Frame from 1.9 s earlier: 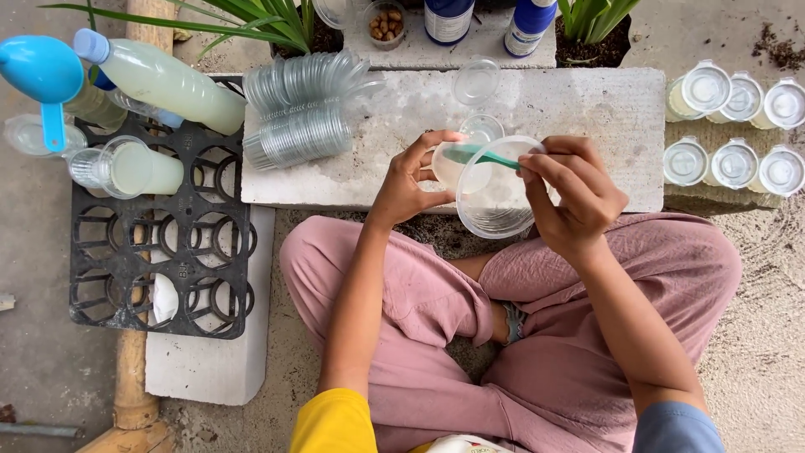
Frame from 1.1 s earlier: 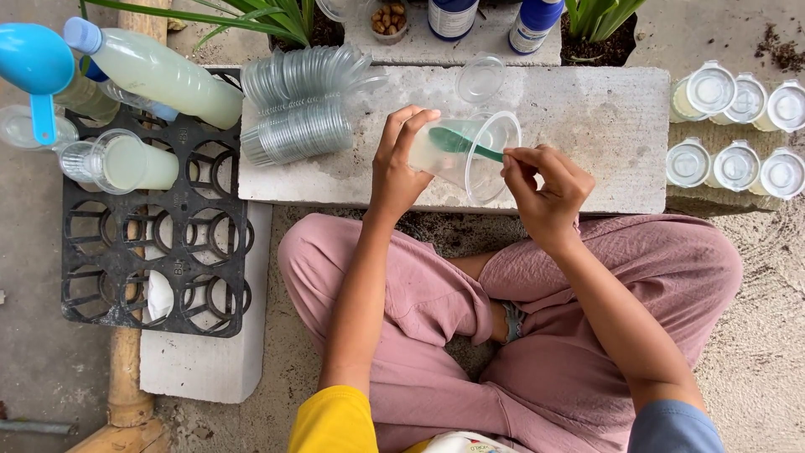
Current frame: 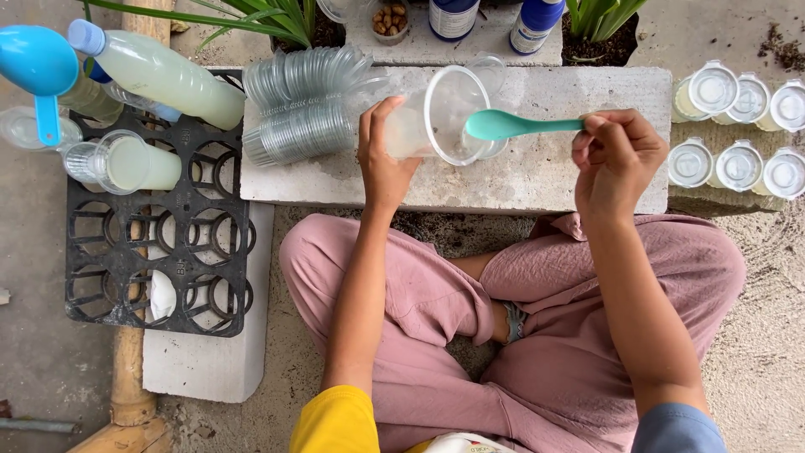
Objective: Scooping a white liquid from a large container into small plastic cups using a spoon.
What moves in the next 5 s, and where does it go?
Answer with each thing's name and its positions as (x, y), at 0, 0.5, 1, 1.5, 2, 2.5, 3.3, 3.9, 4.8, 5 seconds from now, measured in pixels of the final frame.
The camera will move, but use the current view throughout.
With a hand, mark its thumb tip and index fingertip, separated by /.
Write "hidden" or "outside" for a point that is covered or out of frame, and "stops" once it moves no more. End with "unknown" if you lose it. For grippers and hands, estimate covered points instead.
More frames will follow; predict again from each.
large clear plastic cup: (438, 122) (413, 106) (425, 115) (439, 128) (459, 139) (463, 142) (431, 116) (422, 111) (453, 133) (461, 139)
green plastic spoon: (526, 126) (538, 123) (513, 141) (554, 145) (474, 140) (474, 149) (528, 126) (538, 125) (507, 140) (479, 141)
left hand: (428, 149)/(400, 99) (419, 145)/(376, 99) (425, 137)/(388, 96) (429, 141)/(402, 97) (440, 142)/(429, 104) (439, 145)/(431, 106) (420, 145)/(390, 98) (423, 138)/(384, 98) (433, 140)/(416, 100) (435, 142)/(427, 105)
right hand: (591, 117)/(591, 120) (593, 114)/(592, 115) (547, 150)/(542, 157) (612, 153)/(613, 156) (514, 148)/(510, 145) (528, 144)/(526, 141) (596, 116)/(599, 120) (596, 117)/(595, 115) (562, 143)/(559, 146) (523, 150)/(518, 153)

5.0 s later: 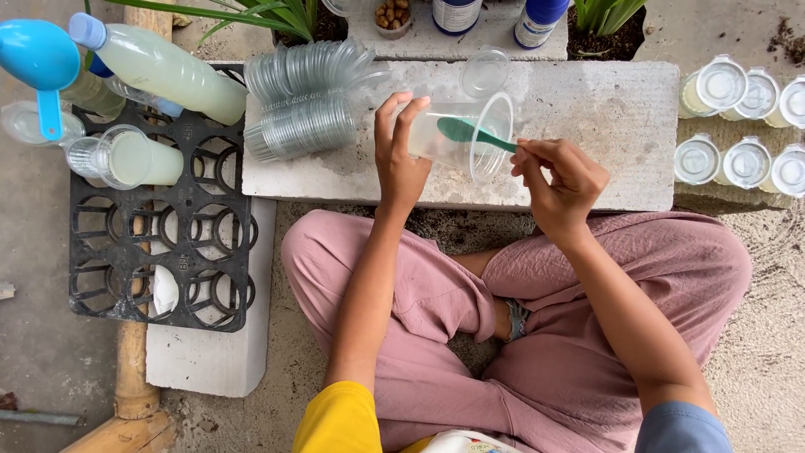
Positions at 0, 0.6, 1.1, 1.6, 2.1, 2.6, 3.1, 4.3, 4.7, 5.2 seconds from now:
large clear plastic cup: (462, 133) (458, 131) (438, 114) (414, 103) (409, 101) (411, 101) (432, 114) (457, 131) (430, 109) (426, 104)
green plastic spoon: (481, 136) (482, 140) (513, 123) (537, 116) (536, 119) (508, 138) (531, 139) (488, 141) (540, 120) (543, 119)
left hand: (435, 136)/(427, 99) (431, 134)/(424, 96) (420, 130)/(395, 87) (417, 128)/(374, 91) (418, 126)/(371, 91) (419, 128)/(372, 92) (422, 136)/(391, 92) (434, 133)/(421, 95) (422, 137)/(388, 91) (422, 131)/(383, 89)
right hand: (525, 145)/(520, 148) (539, 133)/(537, 133) (578, 116)/(577, 116) (603, 108)/(607, 110) (590, 106)/(591, 111) (527, 163)/(517, 168) (595, 149)/(598, 153) (549, 134)/(547, 133) (609, 113)/(613, 117) (600, 111)/(601, 112)

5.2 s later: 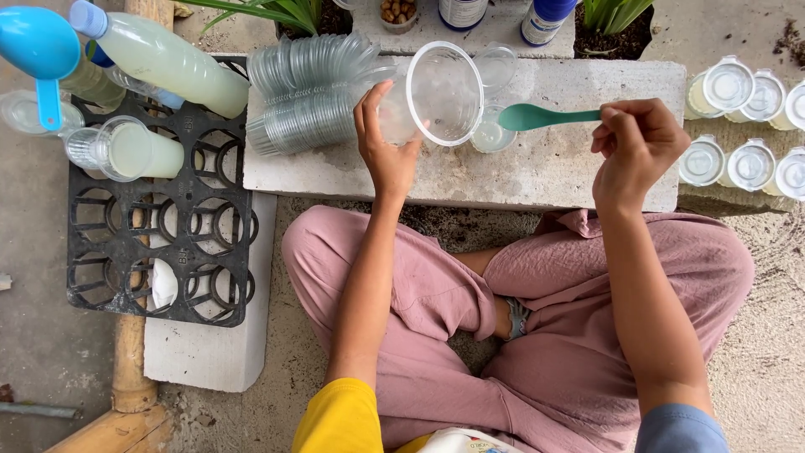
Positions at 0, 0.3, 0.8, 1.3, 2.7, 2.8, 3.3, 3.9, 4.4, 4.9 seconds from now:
large clear plastic cup: (433, 99) (435, 101) (446, 109) (476, 133) (438, 100) (436, 98) (432, 98) (432, 95) (442, 102) (477, 124)
green plastic spoon: (551, 117) (524, 128) (542, 119) (482, 135) (554, 112) (554, 112) (543, 117) (542, 120) (554, 118) (484, 129)
left hand: (427, 127)/(390, 83) (430, 127)/(392, 83) (428, 133)/(404, 86) (449, 127)/(445, 93) (427, 133)/(394, 84) (425, 133)/(393, 83) (426, 130)/(389, 84) (428, 121)/(389, 81) (426, 124)/(399, 80) (442, 127)/(448, 90)
right hand: (609, 110)/(610, 111) (546, 144)/(541, 152) (607, 130)/(608, 133) (524, 145)/(518, 149) (625, 106)/(631, 109) (623, 108)/(629, 110) (606, 109)/(610, 112) (589, 117)/(580, 120) (616, 126)/(615, 132) (524, 141)/(519, 144)

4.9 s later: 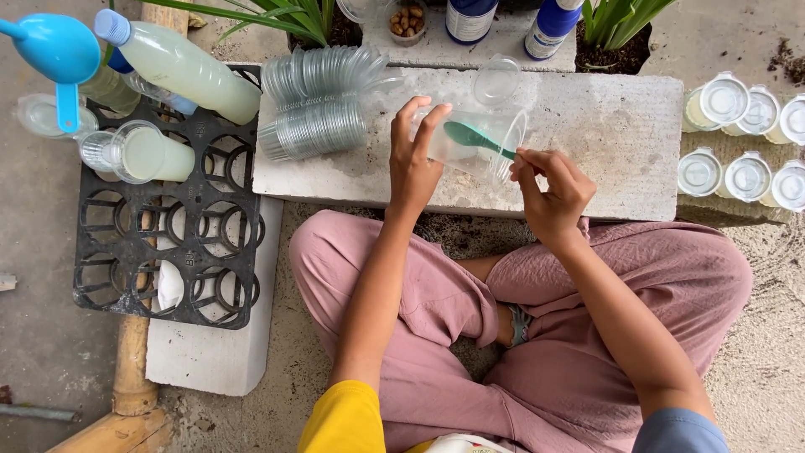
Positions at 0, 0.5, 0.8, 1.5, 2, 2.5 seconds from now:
large clear plastic cup: (478, 136) (475, 138) (469, 131) (442, 106) stops
green plastic spoon: (484, 141) (494, 143) (511, 136) (557, 124) (538, 138) (534, 132)
left hand: (445, 139)/(450, 103) (444, 138)/(445, 102) (442, 140)/(433, 96) (435, 146)/(404, 96) stops
right hand: (523, 152)/(517, 155) (550, 143)/(547, 145) (571, 135)/(570, 136) (623, 121)/(625, 122) (574, 139)/(570, 146) (576, 140)/(567, 145)

